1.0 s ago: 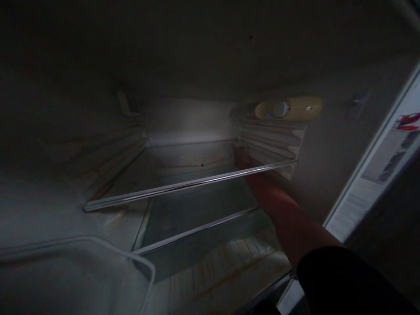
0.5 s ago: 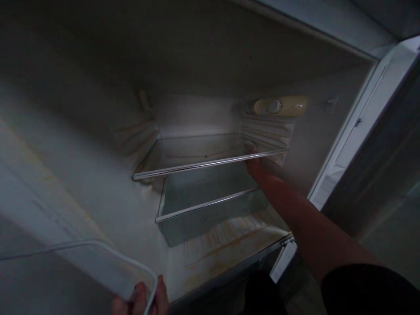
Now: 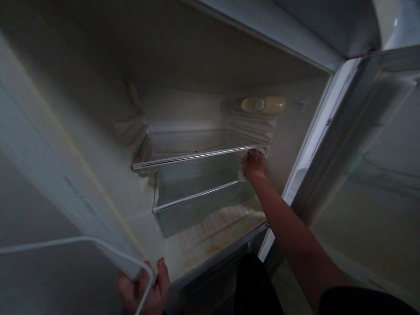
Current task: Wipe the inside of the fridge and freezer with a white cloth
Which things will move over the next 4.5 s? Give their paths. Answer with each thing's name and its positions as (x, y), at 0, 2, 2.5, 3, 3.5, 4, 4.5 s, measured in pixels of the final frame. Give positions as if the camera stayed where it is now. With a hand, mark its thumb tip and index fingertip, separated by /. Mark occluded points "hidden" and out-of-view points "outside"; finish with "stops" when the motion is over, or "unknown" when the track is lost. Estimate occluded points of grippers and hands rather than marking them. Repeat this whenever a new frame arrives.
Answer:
white cloth: (248, 164) (180, 221) (203, 210) (219, 214) (234, 218) (187, 241) (251, 209)
right hand: (248, 166)/(247, 161) (172, 239)/(166, 227) (202, 222)/(197, 208) unknown

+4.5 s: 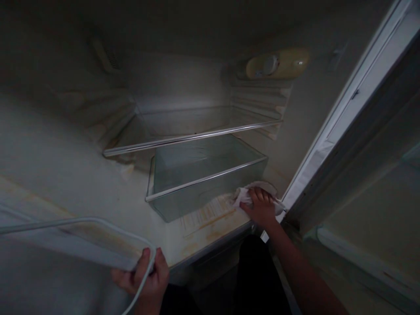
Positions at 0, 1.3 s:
right hand: (243, 204)/(250, 190) (253, 202)/(251, 192)

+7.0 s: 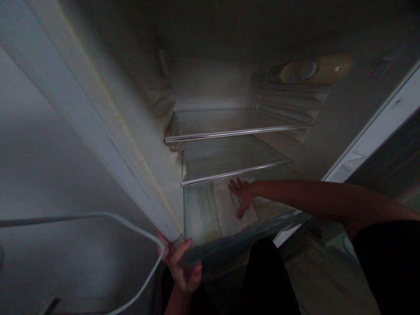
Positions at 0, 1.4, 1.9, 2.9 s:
white cloth: (233, 207) (240, 206) (207, 222) (270, 199)
right hand: (240, 221)/(228, 185) (269, 224)/(231, 195) (206, 236)/(192, 215) (275, 211)/(257, 184)

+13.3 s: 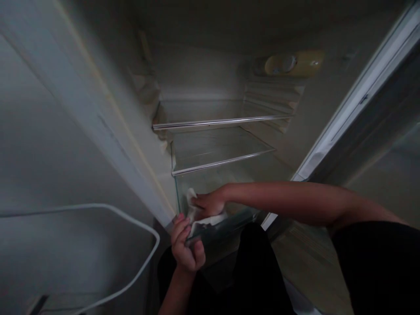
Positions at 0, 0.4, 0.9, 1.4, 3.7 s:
white cloth: (205, 214) (203, 200) (257, 179) (214, 209) hidden
left hand: (198, 242)/(189, 229) (196, 241)/(188, 230) (196, 241)/(188, 231) (196, 241)/(188, 230) (205, 241)/(203, 246)
right hand: (200, 226)/(191, 204) (191, 204)/(190, 180) (246, 181)/(247, 163) (199, 216)/(197, 185) unknown

